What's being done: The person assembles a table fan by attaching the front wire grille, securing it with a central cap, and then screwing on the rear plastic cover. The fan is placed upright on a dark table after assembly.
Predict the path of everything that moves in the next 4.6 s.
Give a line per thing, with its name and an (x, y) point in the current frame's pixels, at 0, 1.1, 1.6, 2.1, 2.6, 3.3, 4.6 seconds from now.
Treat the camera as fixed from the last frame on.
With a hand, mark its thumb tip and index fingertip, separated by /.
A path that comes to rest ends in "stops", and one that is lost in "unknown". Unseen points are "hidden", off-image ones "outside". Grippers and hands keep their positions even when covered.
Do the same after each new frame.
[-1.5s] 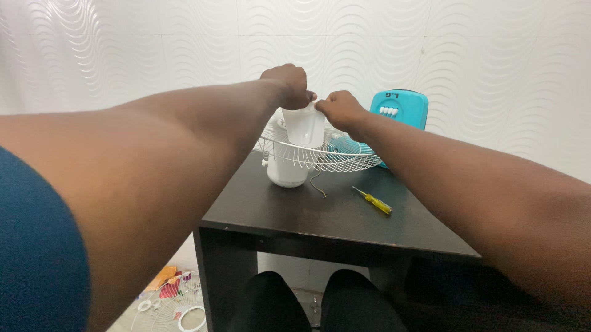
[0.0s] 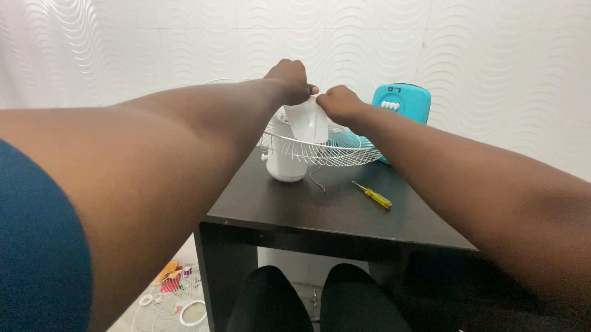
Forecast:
left hand: (318, 91)/(295, 87) (314, 91)/(307, 90) (322, 93)/(304, 84) (318, 98)/(303, 84) (318, 94)/(299, 89) (318, 96)/(302, 91) (303, 117)/(301, 98)
right hand: (320, 101)/(323, 109) (320, 99)/(322, 107) (324, 100)/(329, 113) (316, 99)/(317, 102) (321, 107)/(319, 107) (328, 109)/(323, 115) (305, 109)/(301, 123)

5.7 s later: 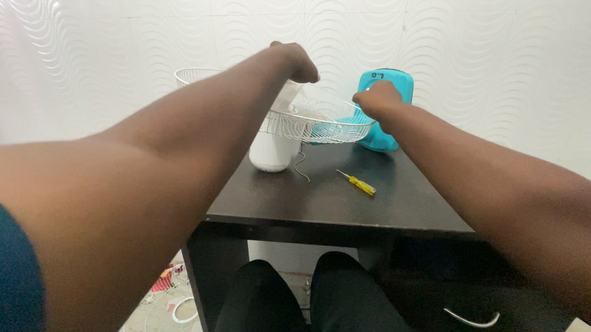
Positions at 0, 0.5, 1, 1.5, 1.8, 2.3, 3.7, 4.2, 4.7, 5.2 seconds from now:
turquoise table fan with white wire grille: (323, 127) (332, 135) (325, 132) (333, 126) (328, 127) (326, 127) (340, 79) (343, 70) (359, 65) (379, 72)
translucent three-blade fan propeller: (289, 95) (283, 96) (268, 89) (288, 82) (284, 82) (275, 92) (352, 16) (368, 15) (388, 1) (417, 27)
white central blade cap: hidden (288, 80) (280, 75) (276, 73) (273, 73) (273, 75) hidden hidden outside (426, 33)
left hand: (316, 78)/(295, 64) (378, 140)/(359, 120) (346, 140)/(351, 134) (320, 136)/(323, 133) (312, 139)/(315, 135) (277, 93)/(252, 80) (263, 16)/outside outside/(283, 2) outside (296, 17)/outside
right hand: (356, 98)/(364, 103) (376, 122)/(382, 124) (366, 110)/(372, 115) (370, 104)/(369, 108) (366, 113)/(365, 108) (355, 148)/(371, 132) (346, 111)/(373, 100) (354, 110)/(373, 110) (362, 123)/(375, 123) (368, 159)/(380, 143)

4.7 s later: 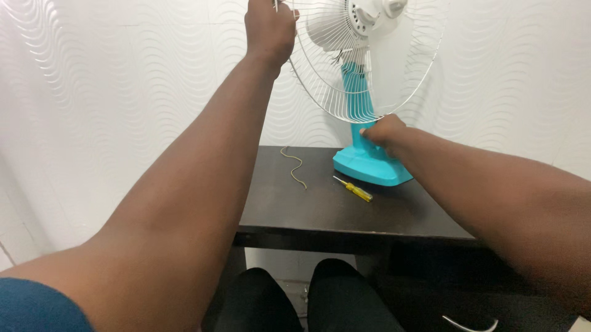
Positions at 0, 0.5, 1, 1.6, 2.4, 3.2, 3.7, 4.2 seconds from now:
turquoise table fan with white wire grille: (356, 76) (375, 82) (380, 89) (357, 88) (359, 87) (366, 87) stops
translucent three-blade fan propeller: (383, 13) (412, 38) (419, 49) (389, 53) (393, 53) (402, 52) stops
white central blade cap: (396, 6) (422, 44) (427, 54) (394, 58) (398, 56) (408, 57) stops
left hand: (289, 10)/(287, 12) (293, 30)/outside (311, 28)/(315, 20) (289, 68)/(287, 72) (301, 109)/(296, 118) (300, 154)/(315, 162) (306, 159)/(319, 168) (328, 164)/(336, 166)
right hand: (360, 132)/(374, 131) (368, 168)/(379, 151) (372, 174)/(384, 159) (349, 185)/(357, 169) (355, 171)/(357, 166) (428, 166)/(397, 168) (421, 160)/(395, 166) (407, 167)/(397, 172)

